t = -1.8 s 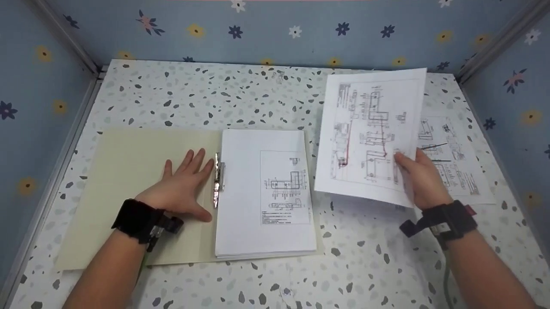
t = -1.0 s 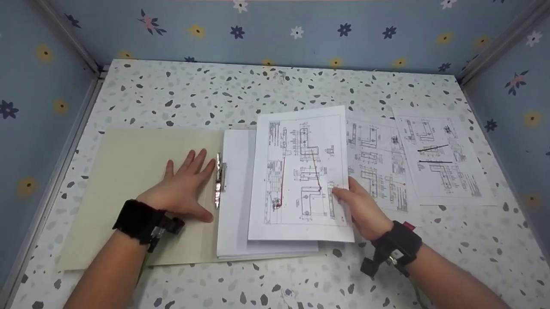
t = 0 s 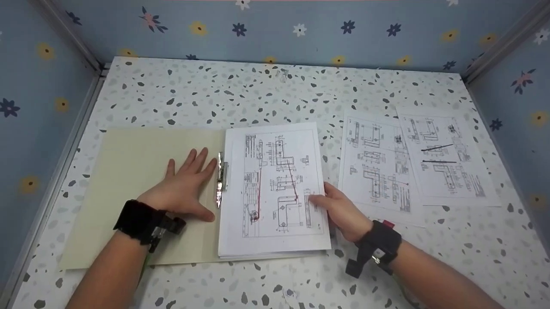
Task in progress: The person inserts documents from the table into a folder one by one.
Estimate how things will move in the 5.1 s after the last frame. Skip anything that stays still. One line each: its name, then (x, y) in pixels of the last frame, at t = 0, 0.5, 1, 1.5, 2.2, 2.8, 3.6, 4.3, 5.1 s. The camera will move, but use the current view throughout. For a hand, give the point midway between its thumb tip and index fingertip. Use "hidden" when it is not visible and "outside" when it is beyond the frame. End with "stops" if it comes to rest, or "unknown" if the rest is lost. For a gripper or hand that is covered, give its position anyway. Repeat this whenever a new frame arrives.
drawing sheet with two black lines: (446, 155) (446, 155) (446, 155) (446, 155) (446, 155) (446, 155) (446, 155) (448, 154) (487, 123)
right hand: (300, 185) (297, 190) (297, 192) (306, 188) (318, 187) (370, 161) (471, 157) (472, 160) (494, 141)

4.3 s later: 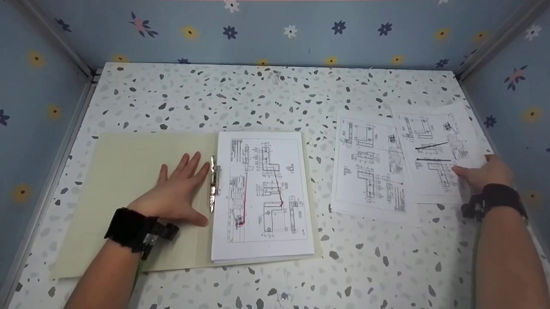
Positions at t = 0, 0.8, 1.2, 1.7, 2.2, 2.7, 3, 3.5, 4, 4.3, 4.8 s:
drawing sheet with two black lines: (440, 153) (477, 121) (463, 99) (381, 119) (308, 155) (278, 183) (267, 192) (264, 192) stops
right hand: (466, 158) (487, 139) (461, 125) (393, 137) (333, 166) (304, 189) (297, 195) (295, 197) stops

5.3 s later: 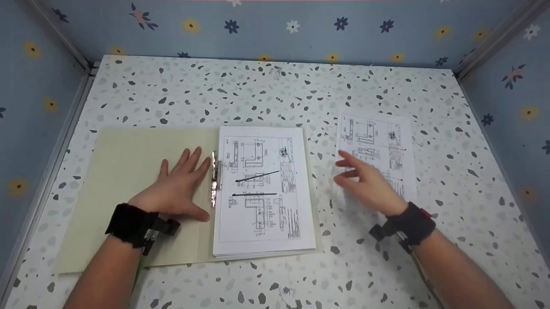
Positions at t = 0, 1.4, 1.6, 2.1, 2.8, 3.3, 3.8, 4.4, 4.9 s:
drawing sheet with two red dots: (377, 155) (375, 161) (375, 160) (374, 148) (362, 136) (306, 167) (282, 186) (265, 187) (264, 187)
right hand: (332, 160) (396, 144) (397, 146) (402, 141) (382, 141) (335, 167) (314, 177) (299, 177) (296, 176)

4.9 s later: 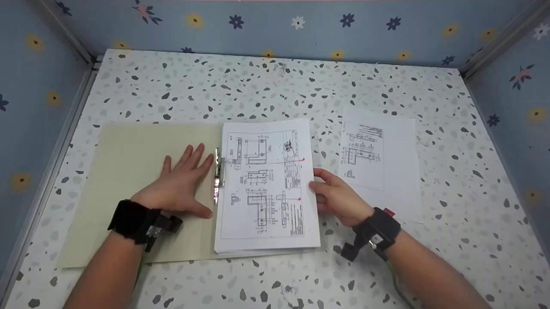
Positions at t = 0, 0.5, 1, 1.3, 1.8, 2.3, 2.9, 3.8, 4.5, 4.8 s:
sheet with small drawing and wide blank margin: (381, 163) (381, 163) (381, 163) (381, 163) (381, 163) (380, 164) (382, 157) (312, 164) (268, 184) (268, 184)
right hand: (300, 174) (305, 170) (342, 160) (368, 150) (403, 154) (404, 152) (406, 149) (337, 162) (297, 175) (297, 175)

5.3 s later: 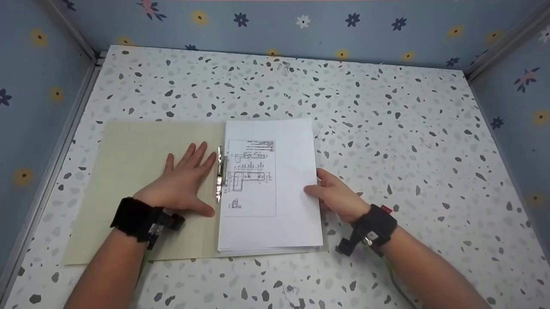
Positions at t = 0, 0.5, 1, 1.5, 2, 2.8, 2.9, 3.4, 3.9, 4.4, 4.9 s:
beige folder with metal clip: (200, 189) (200, 189) (200, 189) (200, 189) (200, 189) (200, 189) (200, 189) (200, 189) (192, 186) (197, 181) (262, 179)
right hand: (298, 176) (310, 169) (258, 147) (212, 140) (197, 165) (212, 183) (212, 183) (273, 178) (305, 180) (306, 179) (309, 179)

